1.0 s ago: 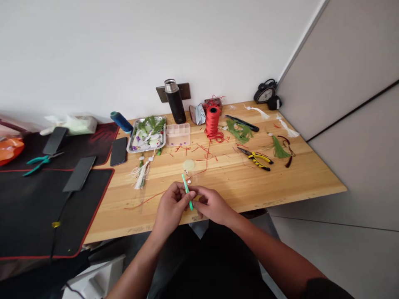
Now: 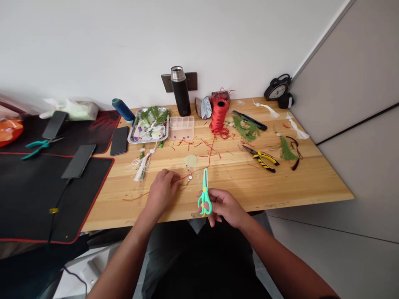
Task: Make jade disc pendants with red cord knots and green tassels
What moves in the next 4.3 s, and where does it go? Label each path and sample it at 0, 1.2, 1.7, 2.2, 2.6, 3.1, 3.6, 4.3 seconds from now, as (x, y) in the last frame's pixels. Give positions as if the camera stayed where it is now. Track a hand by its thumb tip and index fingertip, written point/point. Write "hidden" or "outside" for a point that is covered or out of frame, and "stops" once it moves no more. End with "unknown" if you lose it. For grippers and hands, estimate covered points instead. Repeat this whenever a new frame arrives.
green and yellow scissors: (205, 194) (199, 194) (199, 189) (202, 188) (200, 190) (198, 186) stops
red cord strands: (181, 179) (182, 174) (180, 170) (186, 169) (186, 167) (187, 168) stops
left hand: (178, 180)/(179, 180) (180, 177)/(180, 183) (181, 175)/(182, 180) (185, 173)/(185, 179) (186, 170)/(186, 177) (189, 174)/(190, 178) stops
right hand: (202, 204)/(197, 199) (197, 199)/(195, 200) (197, 192)/(195, 195) (201, 193)/(197, 194) (199, 196)/(195, 196) (198, 192)/(193, 192) stops

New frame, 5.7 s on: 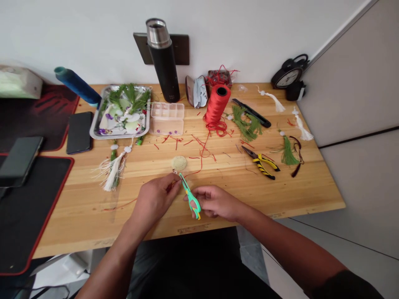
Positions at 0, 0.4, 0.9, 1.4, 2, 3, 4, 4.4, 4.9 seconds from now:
green and yellow scissors: (191, 198) (192, 199) (194, 201) (199, 193) (212, 206) (226, 209) (216, 206) (211, 211) (202, 213)
red cord strands: (180, 179) (181, 180) (183, 181) (166, 175) (136, 194) (136, 194) (154, 208) (142, 188) (147, 186)
left hand: (179, 182)/(179, 185) (180, 183)/(176, 191) (181, 184)/(176, 192) (169, 178)/(168, 182) (189, 177)/(185, 173) (191, 176)/(191, 180) (133, 256)/(136, 239) (99, 239)/(102, 235) (108, 223)/(109, 219)
right hand: (187, 206)/(187, 204) (187, 207)/(188, 207) (188, 210)/(190, 210) (197, 200)/(190, 200) (212, 216)/(202, 212) (228, 219)/(214, 211) (217, 216)/(206, 209) (211, 220)/(202, 215) (201, 223)/(195, 217)

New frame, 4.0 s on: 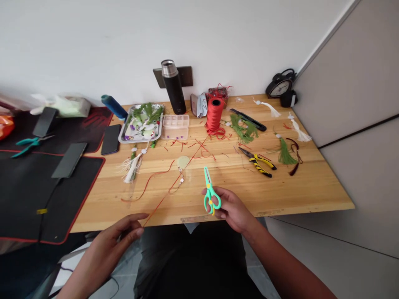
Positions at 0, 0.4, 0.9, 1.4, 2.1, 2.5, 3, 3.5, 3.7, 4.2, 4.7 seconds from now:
green and yellow scissors: (210, 192) (206, 195) (198, 198) (199, 190) (189, 180) (184, 174) stops
red cord strands: (161, 200) (152, 184) (156, 184) (170, 165) (175, 162) stops
left hand: (142, 227)/(145, 220) (118, 217)/(119, 217) (125, 207)/(125, 206) (168, 165)/(168, 164) (173, 160)/(174, 164) (173, 158)/(174, 161) (174, 161)/(175, 163) stops
right hand: (209, 198)/(202, 196) (204, 201)/(198, 200) (197, 204)/(193, 202) (196, 196)/(192, 195) (186, 187)/(184, 186) (178, 180)/(180, 182) (175, 178)/(180, 180) (174, 174)/(181, 178) (174, 174)/(181, 178) (174, 175)/(183, 180) (175, 177)/(182, 182)

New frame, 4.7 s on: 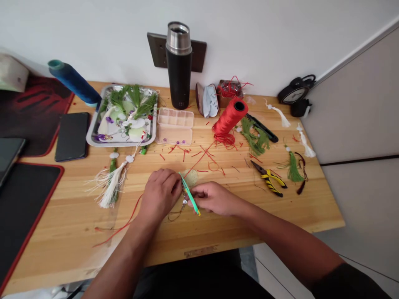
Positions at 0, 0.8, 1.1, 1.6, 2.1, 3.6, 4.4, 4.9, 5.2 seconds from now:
green and yellow scissors: (190, 195) (209, 216) (215, 218) (214, 220) (214, 219) (224, 197) (208, 191) (203, 187) (201, 180)
red cord strands: (179, 177) (159, 199) (159, 199) (138, 221) (118, 224) (90, 251) (153, 205) (149, 209) (148, 207)
left hand: (180, 179)/(181, 181) (149, 188)/(151, 179) (96, 242)/(92, 228) (101, 239)/(99, 242) (60, 245)/(62, 244) (182, 176)/(178, 179) (138, 220)/(132, 224) (131, 230)/(125, 232) (129, 231)/(123, 233)
right hand: (183, 206)/(189, 207) (210, 229)/(201, 220) (215, 230)/(205, 220) (214, 233)/(203, 219) (214, 233)/(202, 219) (226, 206)/(213, 198) (206, 200)/(201, 197) (199, 195)/(197, 192) (197, 188)/(193, 185)

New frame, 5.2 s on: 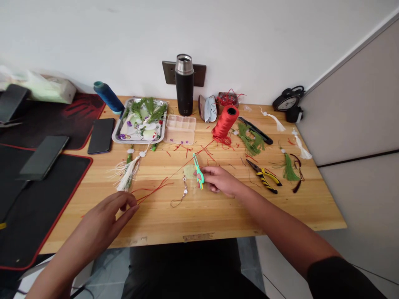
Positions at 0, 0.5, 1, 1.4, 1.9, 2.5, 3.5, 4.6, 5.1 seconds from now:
green and yellow scissors: (199, 172) (198, 171) (197, 170) (199, 167) (200, 165) (201, 165) (204, 168) (205, 198) (209, 197)
red cord strands: (154, 189) (146, 191) (149, 192) (150, 195) (151, 194) (152, 195) (143, 194) (127, 200) (136, 196)
left hand: (138, 206)/(133, 210) (129, 204)/(132, 197) (131, 209)/(132, 209) (134, 213)/(136, 214) (136, 212)/(137, 214) (137, 213)/(137, 213) (108, 219)/(108, 220) (68, 228)/(72, 224) (104, 214)/(103, 214)
right hand: (195, 177)/(193, 177) (195, 177)/(195, 177) (194, 176)/(195, 176) (196, 173)/(196, 173) (197, 171)/(198, 172) (199, 170)/(199, 171) (202, 173)/(200, 174) (202, 208)/(199, 201) (206, 207)/(202, 197)

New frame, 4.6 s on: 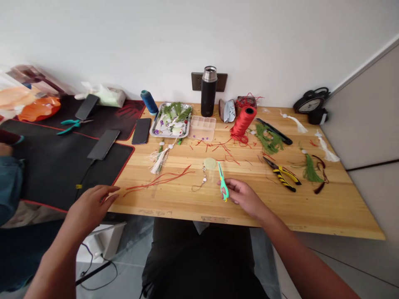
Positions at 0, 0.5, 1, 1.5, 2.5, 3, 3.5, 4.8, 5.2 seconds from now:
green and yellow scissors: (223, 184) (226, 183) (228, 181) (224, 165) (113, 174) (109, 157) (117, 161) stops
red cord strands: (157, 181) (164, 179) (162, 175) (177, 176) (139, 182) (131, 180) (133, 180) (237, 171) (251, 171)
left hand: (120, 192)/(120, 191) (142, 188)/(140, 189) (137, 181)/(137, 185) (161, 184)/(159, 183) (114, 172)/(113, 179) (108, 161)/(106, 159) (114, 170)/(113, 167) (233, 154)/(228, 156) (249, 150)/(250, 153)
right hand: (220, 190)/(217, 187) (223, 189)/(220, 184) (224, 187)/(221, 184) (223, 173)/(218, 169) (193, 190)/(189, 189) (196, 188)/(193, 188) (197, 187)/(193, 187) (253, 186)/(243, 189) (267, 192)/(261, 189)

